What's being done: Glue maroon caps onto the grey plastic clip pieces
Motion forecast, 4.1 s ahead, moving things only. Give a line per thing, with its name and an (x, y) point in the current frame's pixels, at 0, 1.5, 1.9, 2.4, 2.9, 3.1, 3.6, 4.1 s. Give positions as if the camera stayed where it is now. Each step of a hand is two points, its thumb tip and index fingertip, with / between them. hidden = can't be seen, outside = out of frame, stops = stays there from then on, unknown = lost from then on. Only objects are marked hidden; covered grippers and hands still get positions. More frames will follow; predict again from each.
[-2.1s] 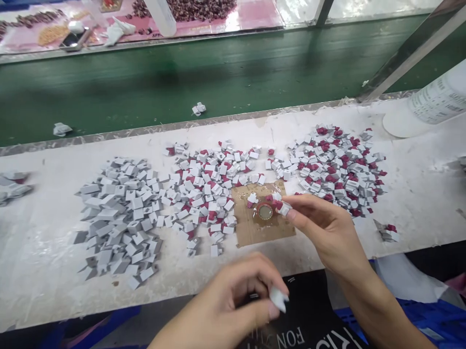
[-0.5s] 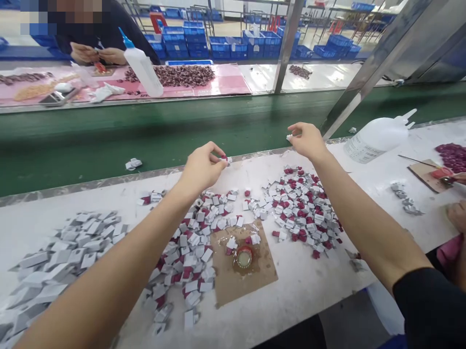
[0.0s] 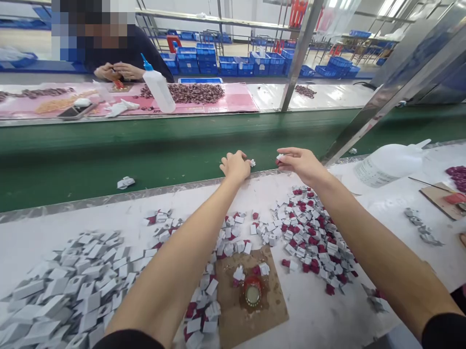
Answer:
grey plastic clip piece: (250, 162) (184, 224) stops
grey clip with maroon cap: (253, 163) (64, 216) stops
grey plastic clip piece: hidden hidden outside (229, 347) (254, 302) (262, 299) (268, 304) (275, 257)
grey clip with maroon cap: (280, 158) (300, 332) (269, 336) (266, 322) (279, 315) (281, 314) (282, 319) (287, 262)
left hand: (255, 159)/(248, 157) outside/(125, 329) outside outside/(234, 330) (261, 302)/(266, 286) (270, 298)/(275, 287) (276, 308)/(280, 296) (287, 264)/(287, 252)
right hand: (273, 154)/(275, 155) (305, 327)/(302, 308) (279, 318)/(269, 317) (275, 310)/(261, 307) (285, 302)/(276, 291) (284, 302)/(276, 291) (282, 311)/(271, 304) (287, 269)/(281, 260)

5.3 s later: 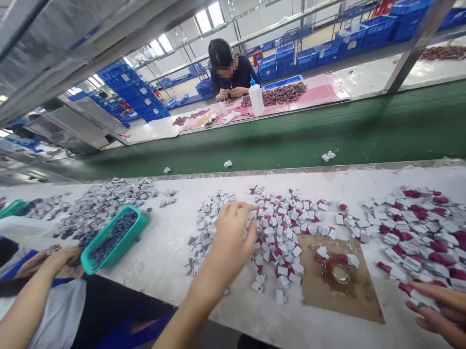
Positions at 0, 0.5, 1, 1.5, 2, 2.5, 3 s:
grey plastic clip piece: hidden hidden hidden hidden (321, 324) (349, 301) (352, 313)
grey clip with maroon cap: hidden hidden hidden (349, 284) (351, 284) (370, 308) (368, 323)
left hand: (254, 220)/(262, 212) (238, 259)/(247, 246) (239, 252)/(239, 250) (312, 323)/(327, 336) (316, 324)/(329, 337) (364, 305)/(360, 291) (367, 319)/(368, 313)

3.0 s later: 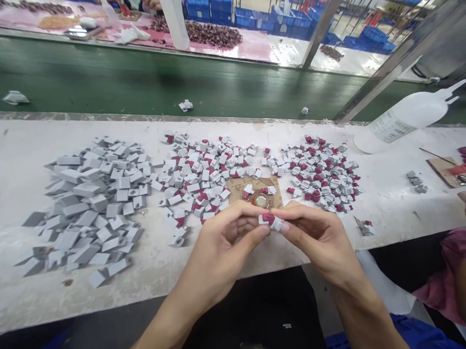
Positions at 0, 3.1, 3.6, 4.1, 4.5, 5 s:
grey plastic clip piece: (263, 220) (183, 103) stops
grey clip with maroon cap: (274, 222) (193, 102) stops
grey plastic clip piece: hidden (150, 218) (164, 229) (165, 242) (189, 229) (249, 196)
grey clip with maroon cap: (304, 111) hidden (270, 207) (263, 200) (272, 197) (269, 200)
left hand: (274, 223)/(275, 218) (153, 226)/(166, 221) (158, 239)/(160, 233) (170, 251)/(168, 242) unknown

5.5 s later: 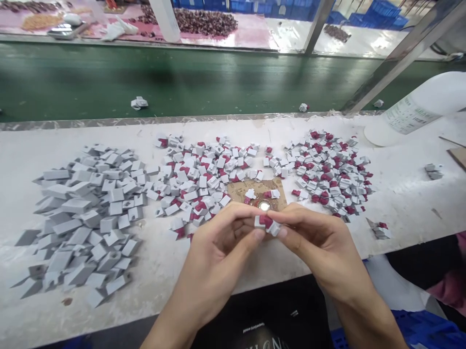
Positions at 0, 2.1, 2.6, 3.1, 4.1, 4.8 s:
grey plastic clip piece: (259, 222) (25, 99) stops
grey clip with maroon cap: (270, 225) (32, 96) stops
grey plastic clip piece: hidden hidden (166, 264) (162, 271) (207, 277) (227, 251)
grey clip with maroon cap: (304, 107) hidden (272, 213) (262, 217) (288, 214) (274, 214)
left hand: (268, 224)/(273, 216) (113, 203)/(114, 202) (181, 258)/(178, 261) (173, 271)/(177, 266) (206, 287)/(210, 277) (232, 248)/(227, 242)

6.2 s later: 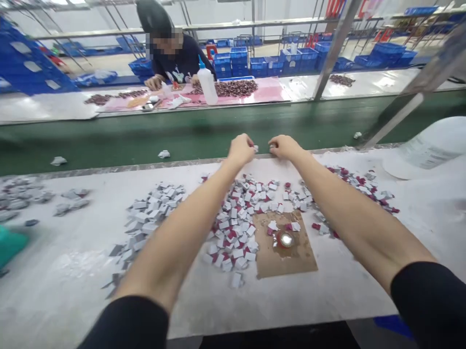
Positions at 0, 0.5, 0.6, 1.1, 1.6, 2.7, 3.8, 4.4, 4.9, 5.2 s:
grey plastic clip piece: (254, 148) (183, 164) (159, 169) stops
grey clip with maroon cap: (257, 148) (252, 153) (163, 169) stops
grey plastic clip piece: hidden hidden hidden (166, 221) (217, 272) (269, 249) (252, 199) (248, 174) (246, 157) (246, 157)
grey clip with maroon cap: (272, 147) (314, 210) (316, 219) (329, 267) (300, 245) (303, 243) (257, 201) (274, 148) (249, 155) (249, 155)
grey clip with maroon cap: (358, 136) (358, 136) (358, 136) (358, 136) (358, 136) (358, 136) (358, 136) (288, 145) (295, 169) (302, 191)
left hand: (261, 148)/(259, 145) (251, 170)/(255, 161) (223, 190)/(228, 184) (173, 223)/(171, 224) (215, 278)/(214, 269) (277, 250)/(272, 245) (257, 198)/(258, 195) (275, 149)/(271, 148) (203, 181)/(206, 180) (177, 195)/(179, 194)
right hand: (267, 147)/(269, 142) (306, 199)/(313, 186) unknown

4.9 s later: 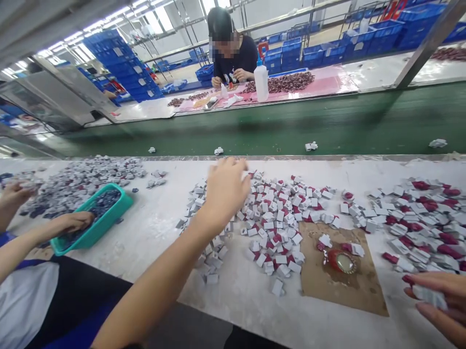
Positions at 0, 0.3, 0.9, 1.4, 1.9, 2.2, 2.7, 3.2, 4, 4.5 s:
grey plastic clip piece: hidden hidden (263, 253) (261, 276) (298, 270) (331, 264) (372, 266) (336, 218) (329, 164) (327, 147)
grey clip with maroon cap: (362, 171) (372, 200) (401, 283) (368, 264) (367, 264) (394, 273) (398, 277) (351, 221) (346, 144) (333, 145)
left hand: (250, 174)/(252, 173) (225, 183)/(226, 183) (258, 254)/(256, 249) (259, 285)/(256, 269) unknown

